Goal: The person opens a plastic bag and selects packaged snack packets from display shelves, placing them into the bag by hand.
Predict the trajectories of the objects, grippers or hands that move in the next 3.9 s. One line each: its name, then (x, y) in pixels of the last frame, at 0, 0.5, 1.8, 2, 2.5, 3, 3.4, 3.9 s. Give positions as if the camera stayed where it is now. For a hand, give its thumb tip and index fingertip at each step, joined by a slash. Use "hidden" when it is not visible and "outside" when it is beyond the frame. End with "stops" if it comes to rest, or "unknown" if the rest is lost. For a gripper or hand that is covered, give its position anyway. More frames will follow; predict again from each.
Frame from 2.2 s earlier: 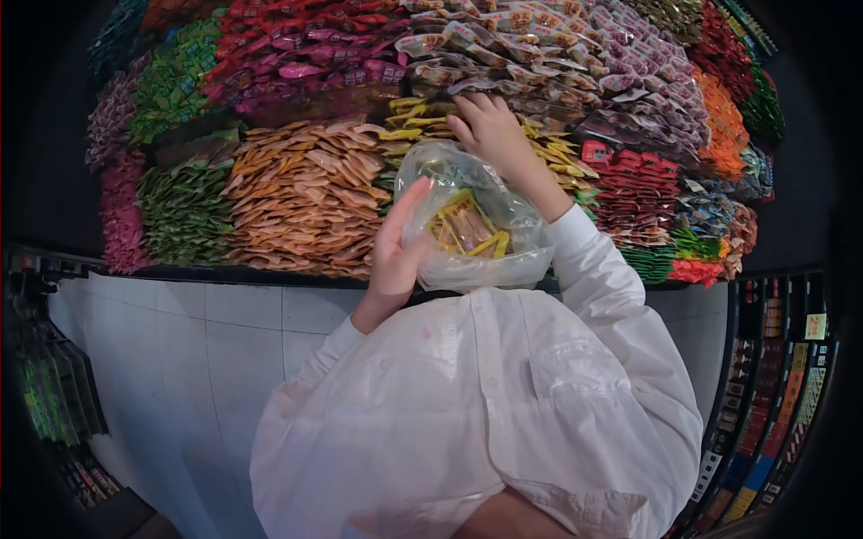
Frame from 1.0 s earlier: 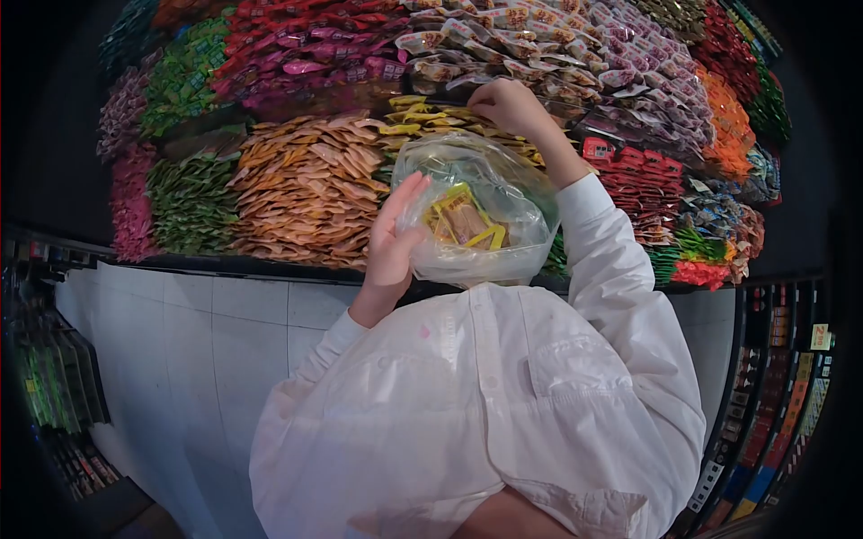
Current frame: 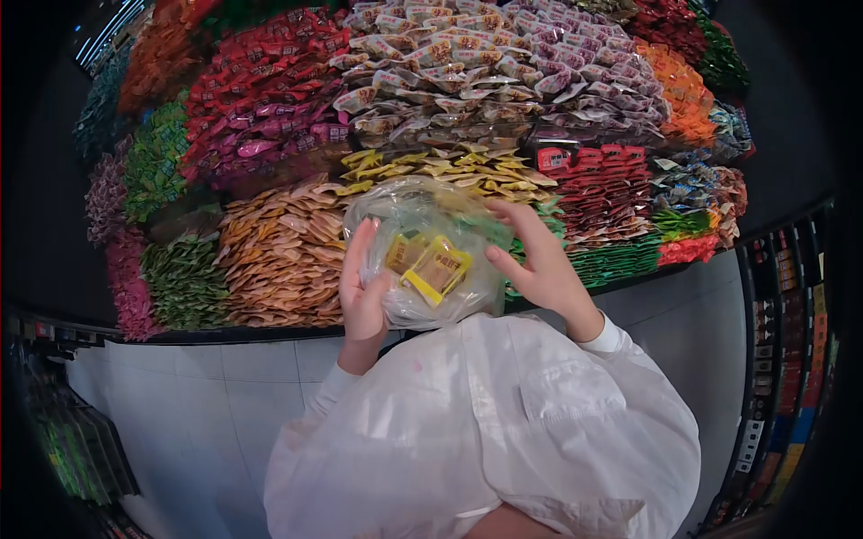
clear plastic bag: (429, 253) (450, 238) (448, 160) (443, 162) (437, 147) (426, 157) (435, 154) (438, 148)
white and orange snack packet: hidden hidden (431, 44) (427, 50) (425, 148) (411, 157) (417, 157) (421, 157)
white and orange snack packet: hidden hidden hidden hidden hidden (366, 27) (410, 69) (473, 143)
left hand: (386, 276)/(368, 222) (392, 263)/(374, 180) (399, 154)/(396, 110) (392, 158)/(387, 114) (383, 154)/(367, 101) stops
right hand: (487, 253)/(492, 204) (526, 231)/(524, 185) (426, 50)/(421, 38) (425, 45)/(426, 41) (424, 45)/(420, 44) (376, 20)/(386, 19) (412, 34)/(417, 37) (445, 35)/(445, 26)

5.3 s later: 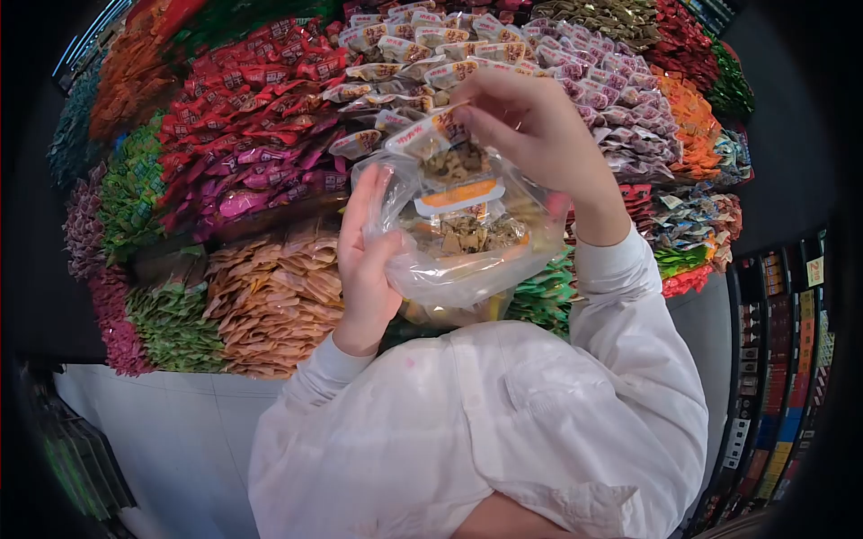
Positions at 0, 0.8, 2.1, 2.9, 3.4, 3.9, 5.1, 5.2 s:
clear plastic bag: (461, 243) (456, 228) (455, 233) (474, 257) (501, 297) (742, 393) (664, 234) (672, 226)
white and orange snack packet: (446, 162) (457, 219) (422, 228) hidden hidden hidden hidden hidden
white and orange snack packet: hidden (435, 33) (462, 218) hidden hidden hidden hidden hidden
white and orange snack packet: hidden hidden (409, 33) (439, 224) (446, 285) hidden hidden hidden
left hand: (397, 238)/(372, 169) (394, 240)/(370, 172) (393, 237)/(375, 173) (388, 248)/(372, 179) (400, 300)/(394, 223) (638, 383)/(639, 377) (647, 259)/(649, 222) (653, 257)/(655, 217)
right hand: (459, 121)/(452, 109) (429, 49)/(431, 40) (398, 42)/(399, 32) (482, 179)/(483, 154) (494, 277)/(495, 231) (712, 371)/(709, 333) (672, 229)/(678, 209) (679, 220)/(683, 202)

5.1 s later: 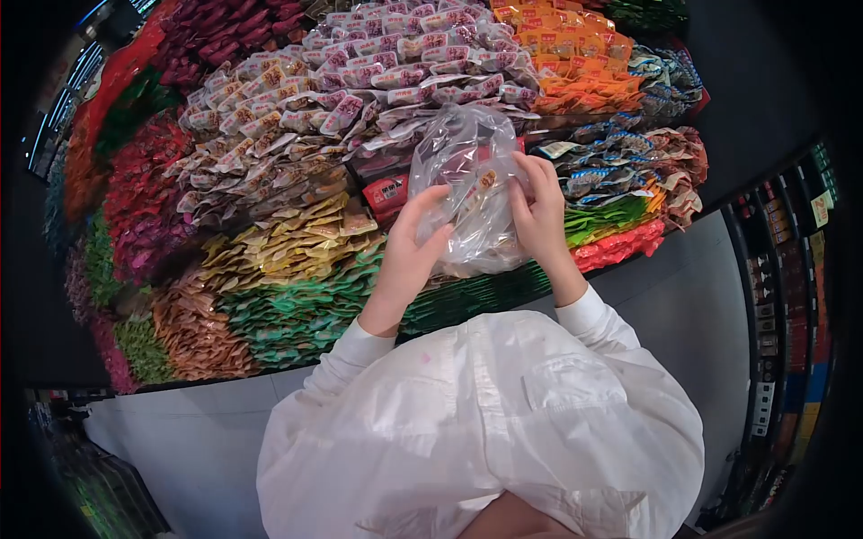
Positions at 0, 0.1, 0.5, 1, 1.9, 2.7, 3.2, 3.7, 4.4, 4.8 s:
clear plastic bag: (469, 195) (467, 182) (462, 177) (465, 148) (465, 148) (465, 148) (465, 148) (465, 148) (490, 188) (481, 215)
white and pink snack packet: hidden hidden hidden (380, 44) (431, 127) hidden hidden hidden hidden hidden
white and pink snack packet: hidden hidden hidden (417, 37) (465, 144) (452, 159) (452, 159) hidden hidden hidden
white and pink snack packet: hidden hidden hidden hidden (459, 24) (439, 23) (456, 66) hidden hidden hidden
white and pink snack packet: hidden hidden hidden hidden hidden hidden (364, 53) (448, 180) (439, 184) (449, 195)
left hand: (450, 233)/(443, 186) (447, 230)/(440, 178) (388, 195)/(370, 158) (376, 37)/(376, 22) (422, 177)/(400, 124) (380, 76)/(404, 47) (369, 38)/(368, 34) (434, 153)/(435, 151) (446, 239)/(379, 187) (430, 231)/(425, 219)
right hand: (513, 184)/(513, 154) (513, 169)/(508, 143) (526, 93)/(522, 82) (422, 32)/(420, 26) (477, 143)/(473, 139) (451, 13)/(448, 6) (463, 48)/(454, 42) (511, 168)/(502, 153) (514, 212)/(532, 159) (505, 206)/(505, 188)

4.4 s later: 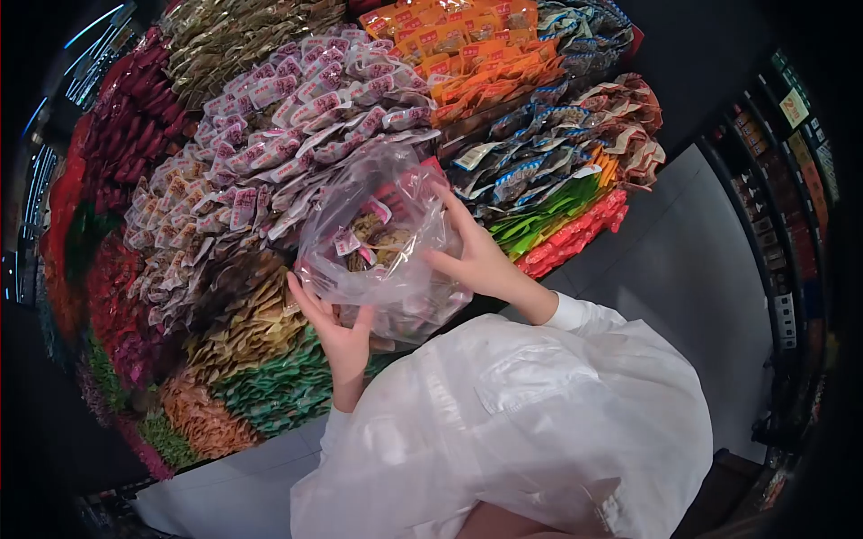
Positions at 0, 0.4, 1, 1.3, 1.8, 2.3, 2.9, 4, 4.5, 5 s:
clear plastic bag: (384, 249) (387, 276) (441, 271) (543, 232) (605, 139) (561, 99) (571, 115) stops
white and pink snack packet: (364, 232) (374, 244) (391, 266) (470, 260) (523, 173) (503, 132) (502, 131) hidden hidden hidden
orange snack packet: hidden hidden hidden hidden hidden (477, 17) (452, 35) (537, 135) (514, 137) (514, 137)
orange snack packet: hidden hidden hidden hidden hidden (502, 14) (482, 27) (554, 96) (544, 108) (544, 108)
orange snack packet: hidden hidden hidden hidden hidden hidden hidden (548, 5) (521, 8) outside
left hand: (367, 303)/(289, 275) (354, 296)/(344, 288) (362, 308)/(342, 319) (465, 275)/(431, 293) (554, 170)/(530, 162) (466, 126)/(462, 119) (448, 36)/(438, 24) (538, 126)/(527, 125) (436, 27)/(434, 18) (420, 20)/(414, 14)
right hand: (424, 260)/(435, 189) (417, 253)/(413, 233) (485, 237)/(466, 241) (593, 203)/(578, 194) (618, 157)/(615, 135) (599, 75)/(577, 87) (484, 29)/(472, 19) (558, 82)/(546, 76) (517, 13)/outside outside

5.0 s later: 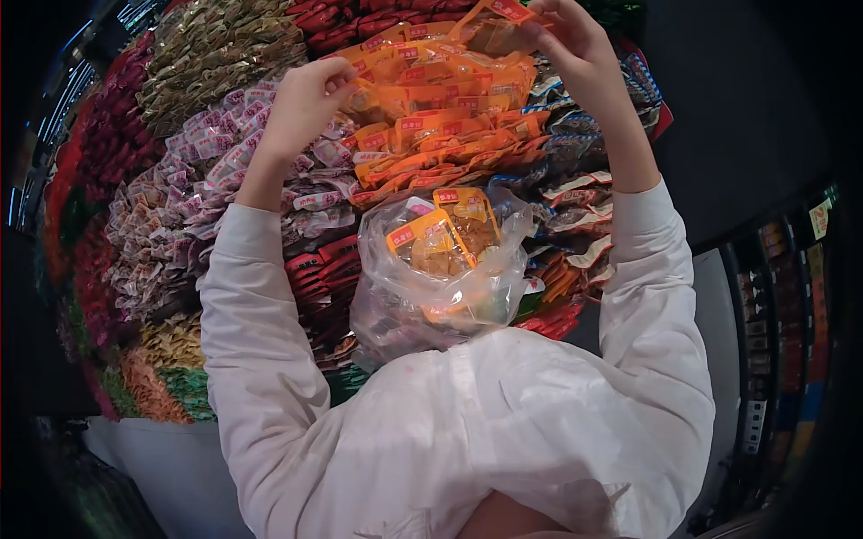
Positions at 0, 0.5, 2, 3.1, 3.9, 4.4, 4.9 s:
clear plastic bag: (441, 274) (441, 274) (413, 443) (132, 487) (133, 463) (133, 426) (112, 402)
orange snack packet: (496, 27) (457, 242) hidden hidden hidden hidden hidden
orange snack packet: (374, 100) (410, 234) hidden hidden hidden hidden hidden
left hand: (352, 87)/(349, 77) (408, 229)/(410, 221) (328, 455)/(308, 457) (157, 487)/(123, 459) (144, 469)/(126, 453) (142, 426)/(140, 406) (146, 344)/(148, 332)
right hand: (527, 23)/(519, 19) (468, 227)/(457, 213) (600, 450)/(629, 415) (133, 509)/(134, 494) (143, 460)/(130, 429) (126, 417)/(126, 384) (168, 325)/(175, 314)

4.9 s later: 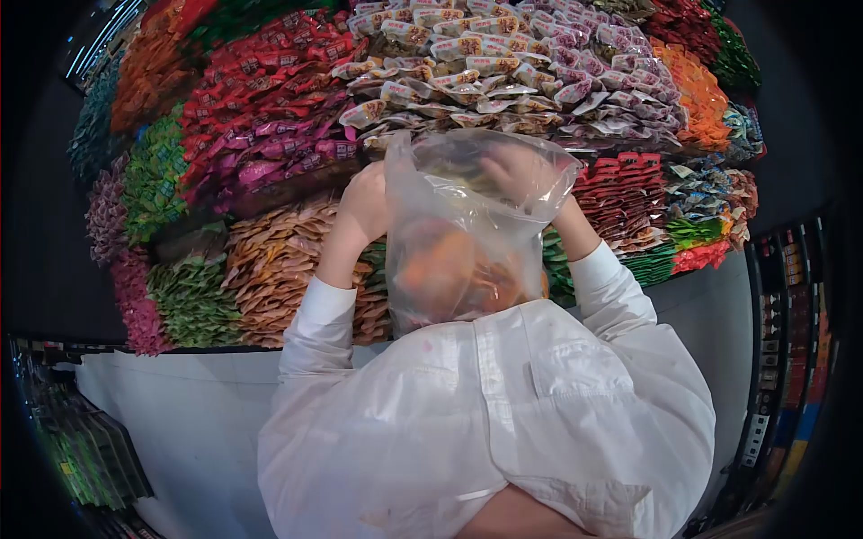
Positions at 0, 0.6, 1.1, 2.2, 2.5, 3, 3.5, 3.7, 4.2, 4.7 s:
clear plastic bag: (469, 229) (469, 229) (469, 229) (469, 229) (469, 229) (469, 229) (439, 261) (446, 293) (489, 256) (465, 250)
yellow snack packet: hidden hidden hidden (307, 161) (456, 117) (458, 293) (446, 297) hidden hidden hidden
yellow snack packet: hidden hidden hidden (642, 90) (550, 80) (445, 182) (455, 268) (438, 283) hidden hidden
left hand: (405, 185)/(406, 171) (415, 210)/(418, 188) (386, 180)/(386, 165) (251, 139)/(257, 124) (403, 45)/(413, 30) (475, 288)/(468, 251) (390, 318)/(387, 292) (386, 345)/(378, 337) (337, 188)/(365, 181) (369, 178)/(375, 170)
right hand: (485, 164)/(486, 156) (458, 178)/(454, 165) (468, 183)/(461, 173) (708, 99)/(678, 58) (592, 56)/(570, 35) (458, 157)/(438, 142) (461, 271)/(430, 237) (544, 306)/(495, 251) (668, 220)/(617, 186) (430, 188)/(413, 170)

